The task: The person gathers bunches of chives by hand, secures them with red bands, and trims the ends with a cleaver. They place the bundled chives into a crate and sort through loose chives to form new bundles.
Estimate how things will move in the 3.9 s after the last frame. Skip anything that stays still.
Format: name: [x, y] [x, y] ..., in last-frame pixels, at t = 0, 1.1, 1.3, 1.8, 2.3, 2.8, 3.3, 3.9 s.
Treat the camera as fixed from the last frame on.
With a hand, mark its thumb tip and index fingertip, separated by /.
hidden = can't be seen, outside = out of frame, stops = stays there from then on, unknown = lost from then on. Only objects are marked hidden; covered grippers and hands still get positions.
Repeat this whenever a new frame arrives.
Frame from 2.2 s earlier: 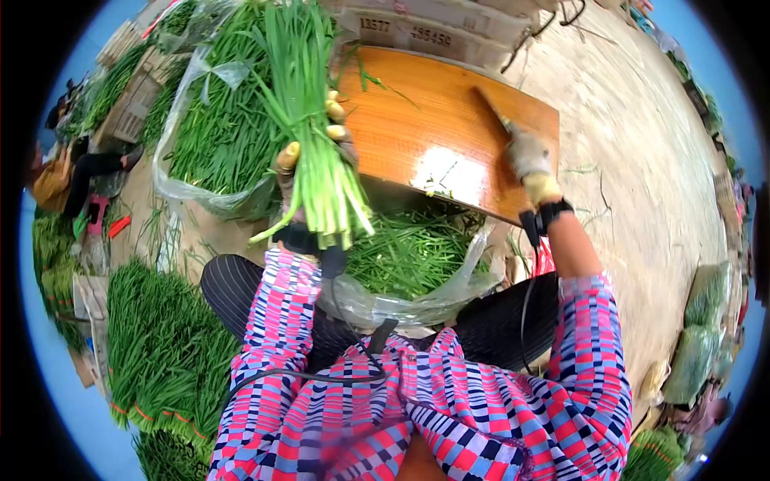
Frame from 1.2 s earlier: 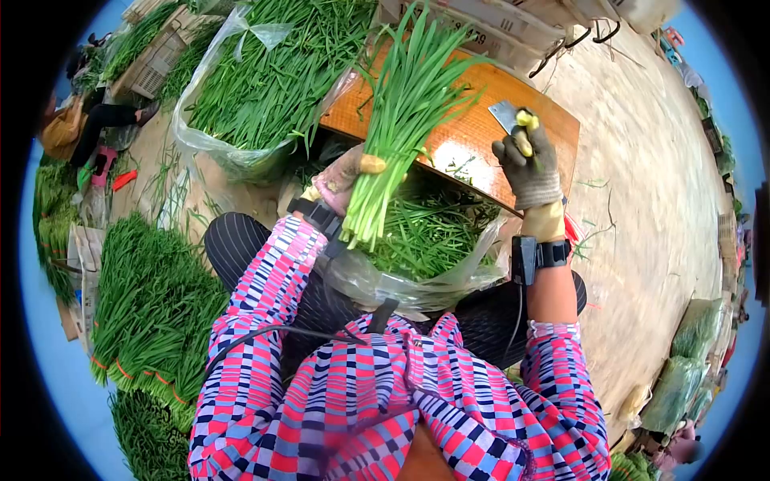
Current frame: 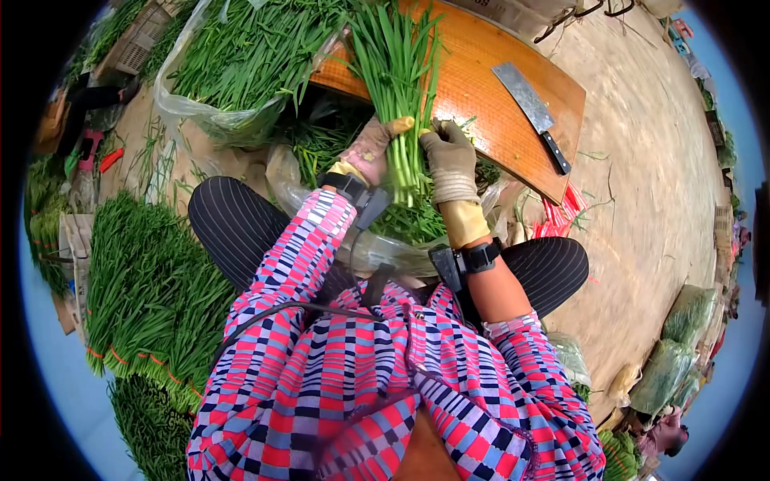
small bunch of chives: [399, 99] [373, 11] [379, 21] [364, 28] [481, 42] [484, 76] [481, 78] [478, 70]
black-handled cleaver: [531, 113] [531, 113] [531, 113] [531, 113] [533, 105] [565, 115] [563, 123] [563, 123]
left hand: [407, 122]/[419, 112] [384, 40]/[393, 32] [399, 55]/[393, 36] [388, 57]/[377, 44] [465, 79]/[447, 46] [487, 89]/[451, 55] [480, 105]/[451, 76] [456, 95]/[454, 81]
right hand: [424, 134]/[428, 130] [455, 141]/[458, 124] [413, 146]/[414, 132] [461, 123]/[455, 121] [551, 147]/[553, 130] [544, 131]/[551, 124] [489, 158]/[495, 146] [459, 128]/[469, 129]

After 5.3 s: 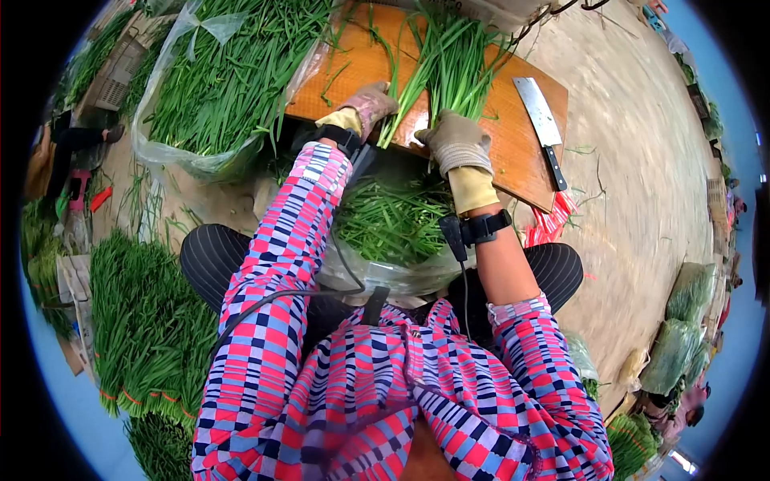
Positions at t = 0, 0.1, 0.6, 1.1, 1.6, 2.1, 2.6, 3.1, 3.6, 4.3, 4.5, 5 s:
small bunch of chives: [448, 75] [448, 75] [449, 83] [465, 72] [448, 64] [488, 65] [498, 100] stops
black-handled cleaver: [543, 127] [543, 127] [543, 127] [524, 91] [545, 135] stops
large bunch of chives: hidden hidden hidden hidden hidden hidden [241, 84] [267, 87] [262, 101] [252, 110] [280, 141] [280, 141]
left hand: [393, 107]/[391, 93] [395, 108]/[390, 91] [420, 103]/[406, 93] [464, 127]/[429, 80] [458, 132]/[444, 93] [211, 58]/[175, 46] [204, 55]/[191, 51] [204, 97]/[212, 79] [165, 155]/[168, 114] [250, 142]/[287, 116] [280, 167]/[305, 150] [292, 170]/[304, 153]
right hand: [426, 135]/[441, 130] [433, 136]/[448, 129] [431, 151]/[448, 141] [527, 73]/[530, 65] [466, 94]/[505, 70] [515, 113]/[548, 87] [509, 105]/[550, 76] [441, 58]/[465, 11] [286, 9]/outside [295, 98]/[307, 61] [331, 153]/[328, 99] [298, 158]/[309, 96]

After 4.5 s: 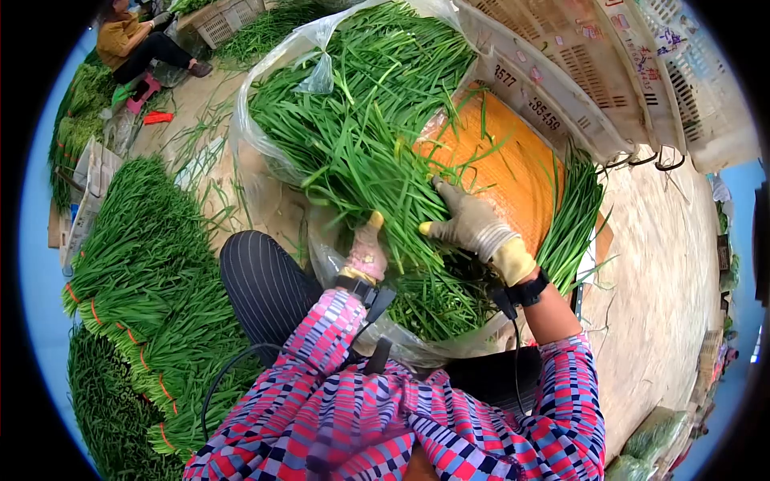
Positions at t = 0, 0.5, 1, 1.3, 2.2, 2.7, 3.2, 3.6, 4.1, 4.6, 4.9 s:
large bunch of chives: [379, 186] [382, 188] [471, 187] [484, 197] [493, 184] [507, 194] [522, 219] [600, 177] [558, 193] [500, 161] [455, 182]
left hand: [368, 210]/[390, 202] [380, 219]/[392, 207] [472, 209]/[470, 215] [479, 221]/[473, 213] [457, 138]/[457, 145] [474, 181]/[454, 187] [527, 227]/[530, 228] [566, 223]/[578, 172] [631, 193]/[646, 146] [481, 32]/[501, 21] [422, 53]/[448, 53]
right hand: [426, 226]/[439, 174] [400, 218]/[424, 162] [491, 225]/[504, 208] [498, 223]/[542, 201] [512, 198]/[499, 199] [529, 222]/[516, 222] [520, 282]/[516, 267] [598, 210]/[596, 171] [561, 164]/[567, 145] [578, 278]/[629, 212] [477, 230]/[503, 190]

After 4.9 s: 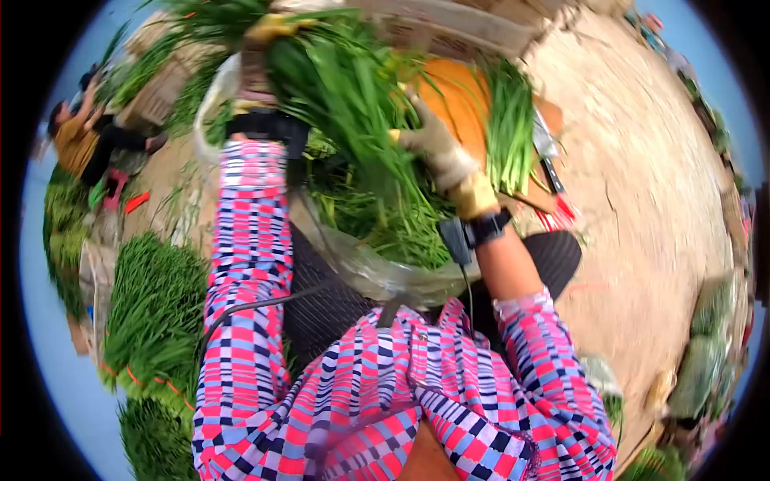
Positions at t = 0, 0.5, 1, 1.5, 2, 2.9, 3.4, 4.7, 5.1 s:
large bunch of chives: [337, 96] [281, 122] [308, 112] [286, 111] [308, 131] [303, 83] [315, 76] [284, 60] [284, 64]
left hand: [267, 30]/[280, 20] [211, 89]/[226, 82] [212, 112]/[217, 110] [196, 134]/[202, 134] [213, 127]/[222, 122] [212, 85]/[200, 80] [217, 38]/[215, 22] outside [155, 6]/outside
right hand: [394, 135]/[410, 99] [468, 185]/[460, 176] [392, 171]/[423, 107] [429, 218]/[429, 202] [406, 172]/[403, 165] [429, 172]/[419, 157] [393, 124]/[383, 117] [410, 179]/[425, 155] [411, 166]/[405, 171]

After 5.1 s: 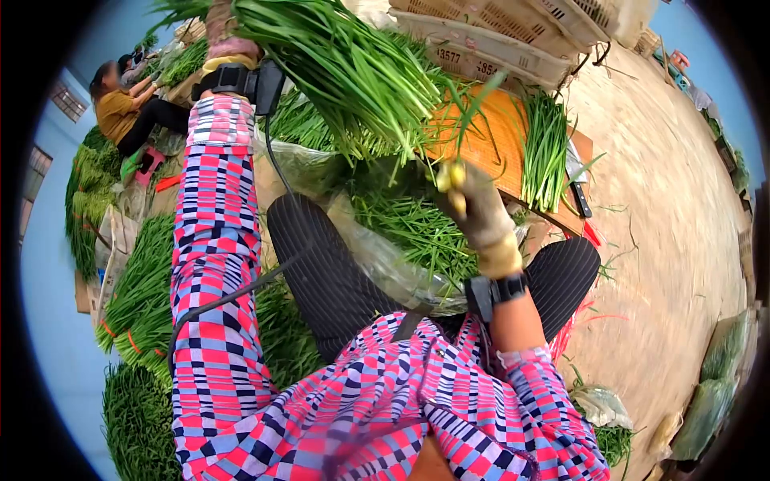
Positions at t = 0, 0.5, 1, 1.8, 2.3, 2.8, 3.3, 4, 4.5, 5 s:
large bunch of chives: [337, 66] [338, 86] [308, 90] [334, 121] [336, 105] [340, 93] [326, 97] [334, 87] [332, 81] [349, 76]
left hand: outside outside [197, 45]/[203, 45] [231, 61]/[249, 44] [249, 65]/[248, 64] [257, 90]/[251, 97] [250, 91]/[244, 92] [249, 69]/[244, 72] [245, 58]/[240, 60] [265, 42]/[259, 43]
right hand: [448, 176]/[442, 181] [405, 104]/[409, 87] [455, 225]/[463, 204] [438, 188]/[428, 195] [410, 160]/[435, 115] [451, 116]/[439, 113] [466, 173]/[457, 167] [442, 120]/[442, 113] [436, 140]/[431, 133] [454, 176]/[448, 180]

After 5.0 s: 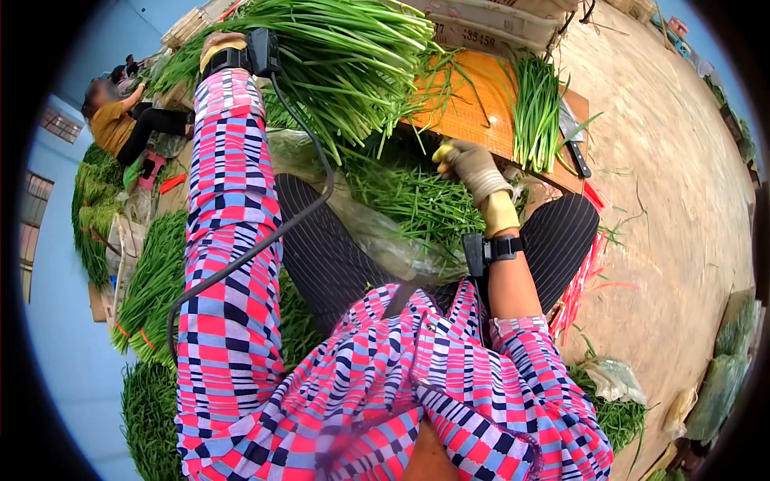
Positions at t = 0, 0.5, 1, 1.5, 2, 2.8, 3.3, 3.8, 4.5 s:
large bunch of chives: [331, 58] [344, 51] [360, 49] [336, 44] [302, 59] [325, 68] [307, 74] [309, 85] [310, 79]
left hand: [245, 35]/[240, 37] [250, 13]/[247, 13] outside outside [179, 18]/[198, 5] [207, 12]/[219, 8] [176, 48]/[200, 33] [192, 49]/[209, 42] [211, 38]/[228, 27]
right hand: [441, 143]/[436, 148] [437, 137]/[433, 146] [420, 89]/[418, 92] [438, 141]/[456, 124] [478, 114]/[468, 114] [402, 93]/[411, 84] [440, 164]/[447, 146] [463, 153]/[468, 135] [430, 159]/[440, 142]

